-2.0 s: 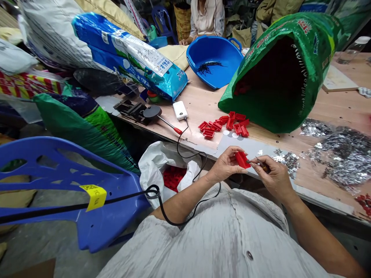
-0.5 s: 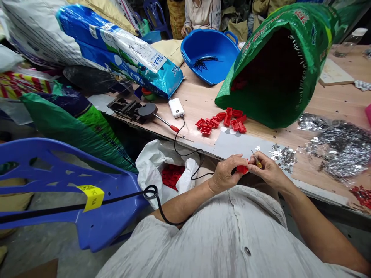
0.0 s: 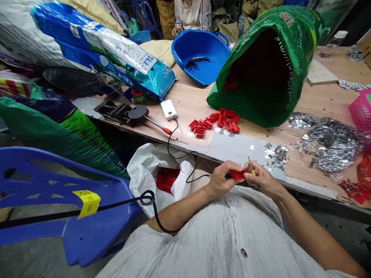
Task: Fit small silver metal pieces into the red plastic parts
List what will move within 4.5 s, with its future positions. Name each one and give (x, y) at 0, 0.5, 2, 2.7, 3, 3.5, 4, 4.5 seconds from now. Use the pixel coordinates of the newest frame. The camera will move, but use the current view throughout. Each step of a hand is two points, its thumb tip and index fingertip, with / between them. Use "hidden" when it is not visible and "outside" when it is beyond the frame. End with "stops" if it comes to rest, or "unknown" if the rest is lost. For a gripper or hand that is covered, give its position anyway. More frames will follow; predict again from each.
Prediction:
red plastic part: (238, 175) (233, 164) (235, 158) (231, 154) (232, 155) (232, 155) (230, 154) (232, 158)
small yellow-handled screwdriver: (252, 168) (256, 153) (248, 164) (248, 160) (246, 160) (242, 160) (246, 158) (245, 149)
left hand: (245, 182)/(241, 172) (237, 173)/(230, 161) (238, 161)/(237, 148) (237, 161)/(235, 152) (237, 161)/(239, 152) (236, 161)/(239, 153) (237, 161)/(235, 152) (230, 152)/(233, 154)
right hand: (245, 174)/(246, 171) (249, 158)/(249, 157) (244, 166)/(240, 167) (246, 162)/(241, 157) (243, 161)/(239, 160) (242, 161)/(239, 161) (245, 160)/(240, 158) (239, 163)/(234, 154)

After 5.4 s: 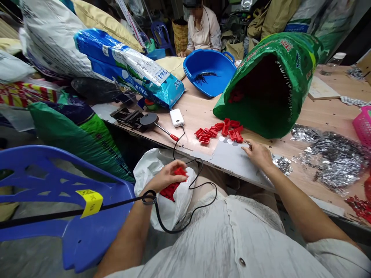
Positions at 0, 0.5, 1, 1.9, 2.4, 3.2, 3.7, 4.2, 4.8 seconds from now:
red plastic part: (239, 137) (236, 139) (236, 169) (236, 167) (240, 170) (242, 174) (243, 180) (237, 170) (233, 165)
small yellow-handled screwdriver: (248, 144) (255, 154) (264, 166) (273, 160) (254, 170) (255, 168) (256, 174) (260, 164) (261, 153)
left hand: (185, 177)/(185, 167) (204, 166)/(202, 157) (238, 171)/(235, 166) (241, 173)/(238, 163) (244, 175)/(245, 166) (246, 178)/(249, 171) (250, 188)/(248, 178) (241, 177)/(235, 167) (237, 170)/(232, 159)
right hand: (243, 147)/(244, 142) (239, 145)/(239, 144) (260, 168)/(257, 165) (268, 160)/(266, 160) (248, 170)/(246, 171) (246, 173)/(249, 172) (249, 179)/(251, 176) (254, 167)/(254, 164) (259, 156)/(259, 156)

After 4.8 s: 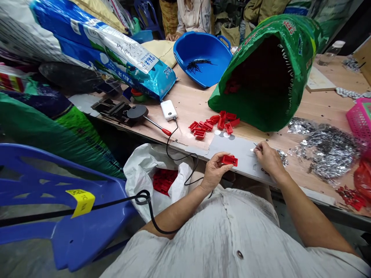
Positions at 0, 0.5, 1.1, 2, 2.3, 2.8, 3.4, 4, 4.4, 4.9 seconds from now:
small yellow-handled screwdriver: (258, 147) (251, 159) (255, 161) (247, 164) stops
left hand: (234, 166)/(229, 155) (241, 169)/(240, 155) (240, 166)/(236, 152) (234, 165)/(239, 154) (234, 164)/(240, 155) stops
right hand: (256, 150)/(256, 150) (241, 162)/(243, 162) (246, 163)/(247, 165) (243, 166)/(239, 162) stops

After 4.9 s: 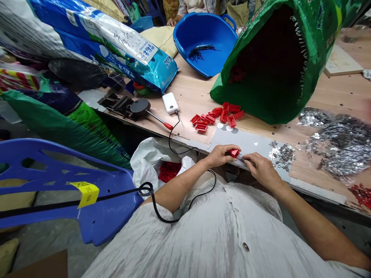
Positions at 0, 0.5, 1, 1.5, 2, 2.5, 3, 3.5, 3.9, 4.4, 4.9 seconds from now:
red plastic part: (234, 153) (234, 153) (234, 154) (234, 153) (234, 157) (234, 159) (233, 158) (209, 165) hidden hidden hidden
red plastic part: (232, 121) (232, 121) (232, 121) (232, 121) (232, 121) (232, 121) (232, 121) (232, 121) (232, 121) (232, 122) (231, 155)
small yellow-handled screwdriver: (246, 160) (245, 160) (243, 160) (244, 160) (251, 162) (257, 157) (262, 152) (267, 147) (258, 139) (252, 145) (244, 153)
left hand: (236, 160)/(241, 152) (236, 160)/(241, 152) (236, 159)/(240, 153) (237, 161)/(240, 153) (233, 152)/(231, 155) (231, 153)/(235, 156) (230, 152)/(235, 154) (207, 162)/(204, 164) (171, 178)/(170, 168) (204, 159)/(204, 152) (234, 159)/(237, 151)
right hand: (246, 161)/(241, 159) (246, 161)/(241, 160) (245, 161)/(241, 160) (245, 160)/(240, 159) (249, 162)/(244, 150) (243, 160)/(237, 155) (242, 160)/(237, 153) (263, 148)/(260, 146) (255, 141)/(254, 139) (233, 127)/(231, 126) (238, 155)/(236, 157)

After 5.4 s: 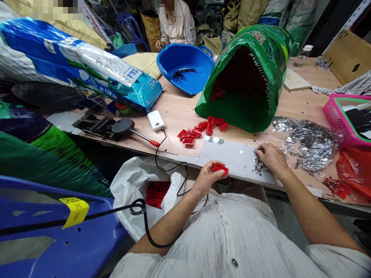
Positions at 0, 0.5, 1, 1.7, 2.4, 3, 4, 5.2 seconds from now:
red plastic part: (220, 169) (223, 169) (224, 167) (224, 171) (230, 176) (228, 180) (219, 167) (224, 167)
small yellow-handled screwdriver: (260, 150) (257, 152) (258, 152) (240, 168) (243, 167) (240, 172) (243, 150) (241, 169)
left hand: (224, 171)/(221, 165) (228, 174)/(223, 165) (231, 174)/(225, 164) (233, 175)/(229, 164) (237, 180)/(235, 172) (234, 189)/(229, 175) (226, 172)/(221, 161) (228, 170)/(224, 159)
right hand: (258, 150)/(259, 151) (255, 153)/(253, 152) (254, 154)/(253, 153) (234, 169)/(232, 170) (233, 172)/(239, 171) (236, 181)/(236, 176) (240, 152)/(238, 152) (235, 172)/(232, 168)

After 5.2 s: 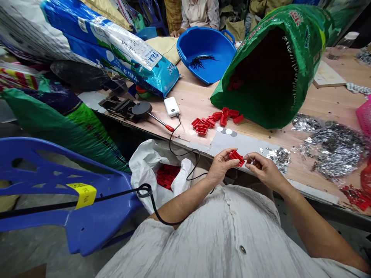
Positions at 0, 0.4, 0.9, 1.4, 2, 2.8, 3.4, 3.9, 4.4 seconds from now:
red plastic part: (237, 158) (238, 156) (240, 157) (240, 158) (245, 147) (229, 136) (226, 144) (233, 148) (236, 153)
small yellow-handled screwdriver: (253, 162) (252, 165) (254, 166) (258, 159) (263, 153) (251, 141) (244, 138) (247, 151) (252, 157)
left hand: (240, 162)/(237, 150) (242, 163)/(241, 149) (244, 163)/(247, 150) (246, 161)/(249, 151) (244, 150)/(250, 143) (233, 140)/(231, 130) (227, 144)/(227, 137) (235, 148)/(235, 139) (239, 155)/(239, 145)
right hand: (246, 164)/(244, 160) (246, 167)/(238, 164) (246, 168)/(242, 164) (246, 166)/(242, 167) (260, 154)/(257, 152) (250, 144)/(248, 143) (241, 140)/(240, 140) (242, 152)/(239, 152) (244, 159)/(243, 157)

